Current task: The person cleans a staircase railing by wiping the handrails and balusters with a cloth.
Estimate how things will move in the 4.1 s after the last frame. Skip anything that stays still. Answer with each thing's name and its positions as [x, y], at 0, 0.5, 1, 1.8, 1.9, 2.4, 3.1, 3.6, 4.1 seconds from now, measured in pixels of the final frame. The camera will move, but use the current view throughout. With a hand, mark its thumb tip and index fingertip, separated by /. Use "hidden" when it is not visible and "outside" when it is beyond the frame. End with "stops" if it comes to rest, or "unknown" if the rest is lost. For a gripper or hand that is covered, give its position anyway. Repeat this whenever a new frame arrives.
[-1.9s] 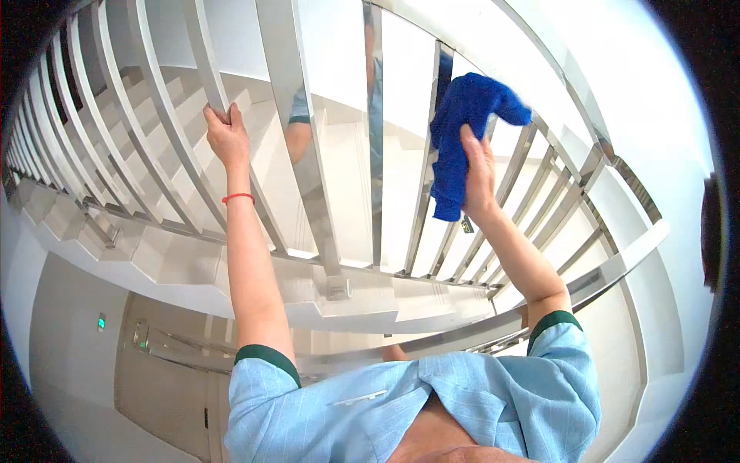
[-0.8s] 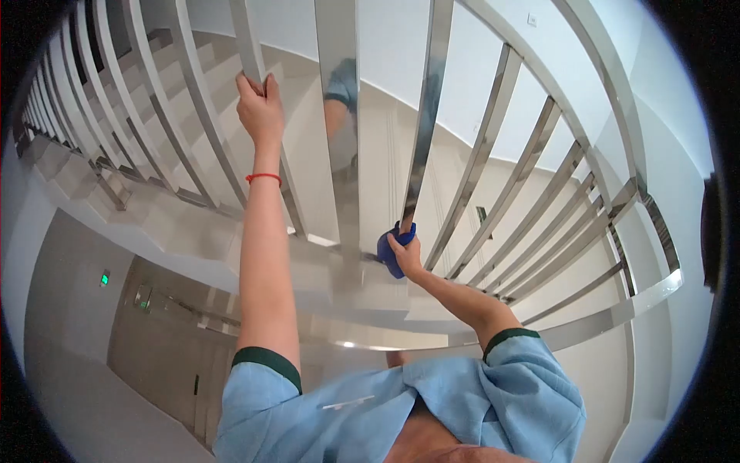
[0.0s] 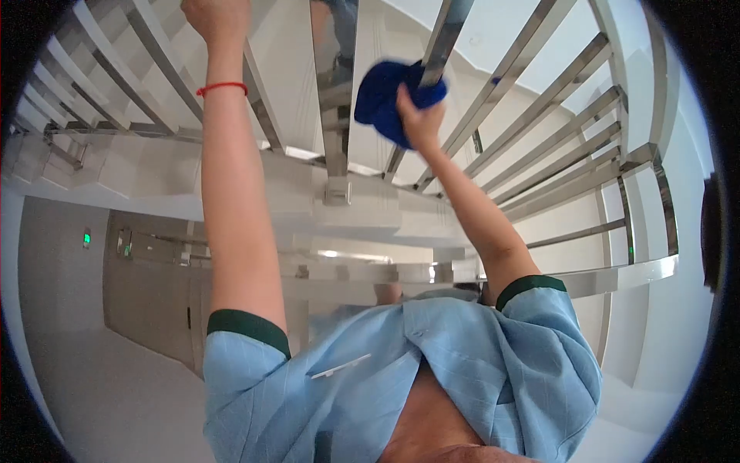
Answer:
blue cleaning cloth: [391, 97] [384, 182] [489, 67] [458, 64] [439, 101] [403, 190] outside outside [505, 9]
left hand: outside outside outside outside outside outside/[196, 1] outside outside [120, 16]/[113, 36]
right hand: [400, 86]/[409, 85] [378, 175]/[389, 176] [511, 63]/[493, 58] [456, 39]/[457, 41] [434, 82]/[437, 82] [390, 174]/[401, 172] outside unknown

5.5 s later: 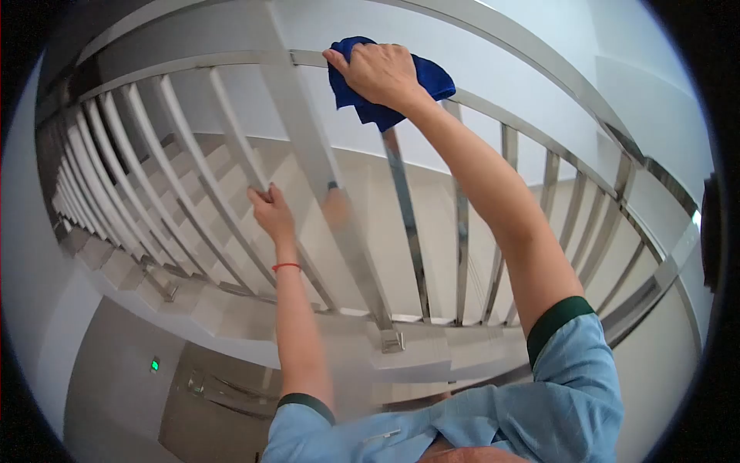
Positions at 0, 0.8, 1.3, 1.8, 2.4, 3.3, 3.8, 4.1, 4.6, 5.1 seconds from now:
blue cleaning cloth: [384, 88] [598, 202] [625, 243] [586, 360] [696, 264] hidden hidden [569, 383] outside [605, 354]
left hand: [273, 184]/[266, 195] [310, 191]/[301, 207] [317, 197]/[306, 211] [329, 193]/[316, 207] [317, 189]/[304, 206] unknown
right hand: [328, 55]/[367, 74] [596, 176]/[601, 184] [665, 195]/[659, 194] [567, 381]/[569, 367] [688, 265]/[691, 250] unknown

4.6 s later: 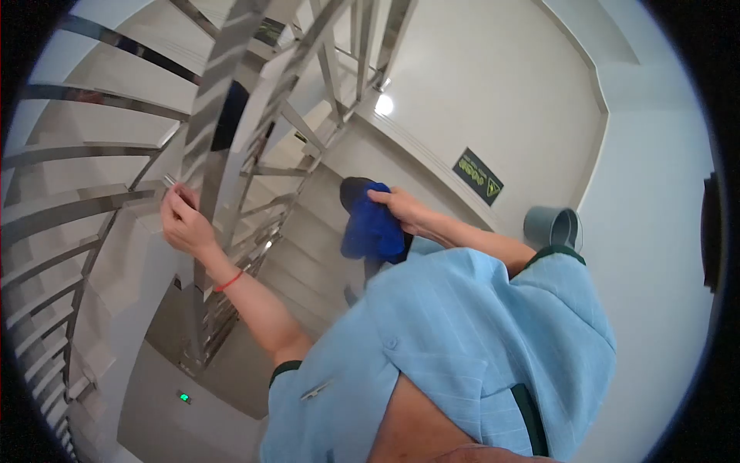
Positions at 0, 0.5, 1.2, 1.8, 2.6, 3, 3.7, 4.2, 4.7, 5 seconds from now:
blue cleaning cloth: [371, 222] outside [376, 70] [387, 99] [461, 53] [468, 20] [405, 38] [380, 47] [363, 41] [370, 50]
left hand: [170, 192]/[179, 186] [179, 148]/[186, 150] [244, 185]/[231, 184] [358, 181]/[349, 185] [400, 80]/[392, 76] [410, 78]/[407, 75] [384, 67]/[381, 65] [362, 69]/[358, 67] stops
right hand: [369, 188]/[364, 197] [369, 8]/outside [368, 76]/[370, 71] [382, 103]/[382, 102] [454, 62]/[455, 56] [475, 11]/[484, 8] [415, 30]/[407, 33] [383, 47]/[380, 47] [362, 41]/[359, 43] [369, 44]/[365, 46]

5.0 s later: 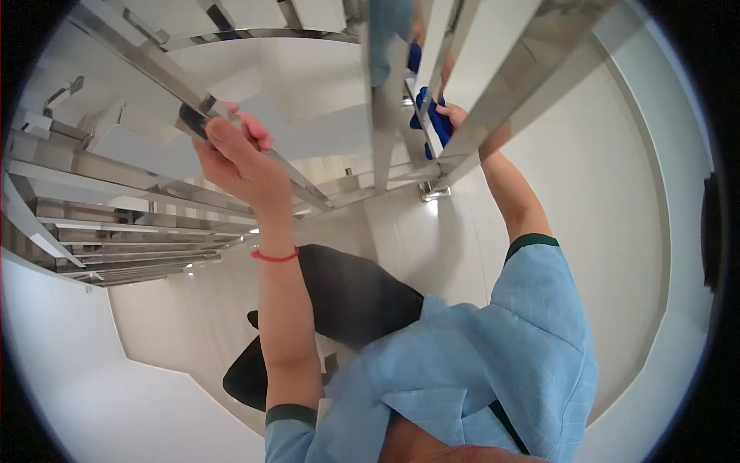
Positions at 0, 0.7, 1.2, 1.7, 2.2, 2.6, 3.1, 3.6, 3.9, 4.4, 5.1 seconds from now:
blue cleaning cloth: [431, 119] [456, 233] [419, 218] [455, 216] hidden [372, 209] hidden [350, 193] [373, 238] hidden [345, 227]
left hand: [200, 121]/[229, 105] [274, 151]/[294, 131] [250, 151]/[269, 133] [222, 162]/[244, 140] [135, 212]/[183, 166] [119, 217]/[159, 175] [106, 234]/[135, 197] [155, 189]/[187, 162] [177, 213]/[203, 186] [146, 210]/[173, 179] [139, 232]/[167, 200]
right hand: [435, 104]/[429, 106] [465, 212]/[458, 210] [441, 206]/[431, 199] [445, 245]/[439, 216] unknown

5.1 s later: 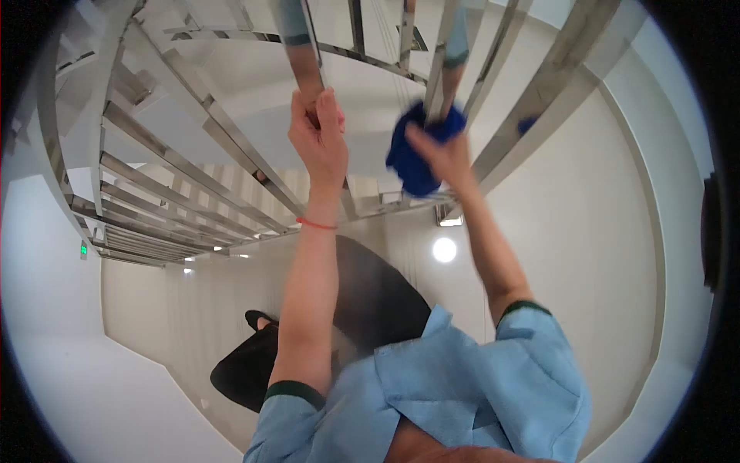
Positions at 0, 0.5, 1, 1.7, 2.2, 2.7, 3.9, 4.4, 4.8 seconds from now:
blue cleaning cloth: [419, 148] [439, 40] [418, 169] [408, 194] [474, 168] [122, 231] outside [357, 177] [342, 183]
left hand: [320, 94]/[328, 95] [322, 82]/[330, 85] [330, 99]/[335, 98] [333, 94]/[339, 92] [361, 181]/[344, 158] [129, 192]/[148, 101] outside [390, 166]/[367, 153] [378, 149]/[369, 160]
right hand: [407, 130]/[418, 112] outside [407, 156]/[416, 139] [402, 180]/[409, 171] [448, 227]/[444, 188] unknown

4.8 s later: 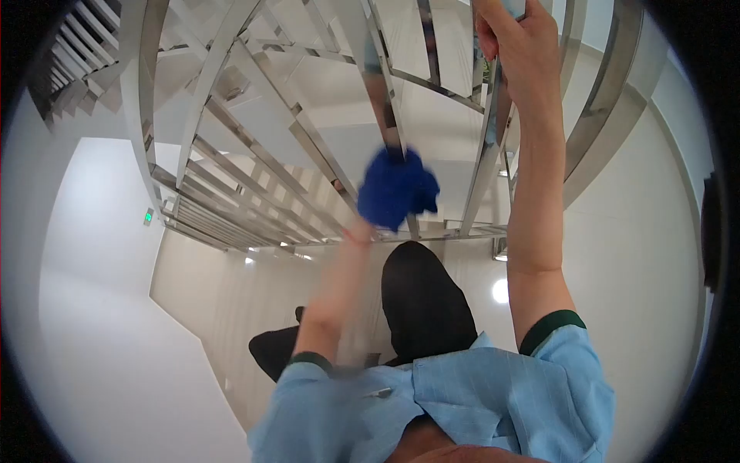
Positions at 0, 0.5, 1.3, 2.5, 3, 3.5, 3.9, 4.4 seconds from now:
blue cleaning cloth: [395, 188] [398, 155] [372, 79] [277, 176] [411, 172] [420, 214] [421, 215] [409, 221]
left hand: [423, 167]/[416, 174] [402, 122]/[396, 117] [385, 60]/[377, 66] [309, 129]/[306, 115] [416, 135]/[412, 130] [434, 209]/[430, 212] [419, 218]/[415, 218] [415, 230]/[412, 229]
right hand: outside/[482, 0] [462, 13]/[469, 28] [465, 7]/[471, 21] outside [473, 44]/[472, 54] [452, 52]/[455, 59] [417, 67]/[422, 72] [407, 73]/[412, 76]

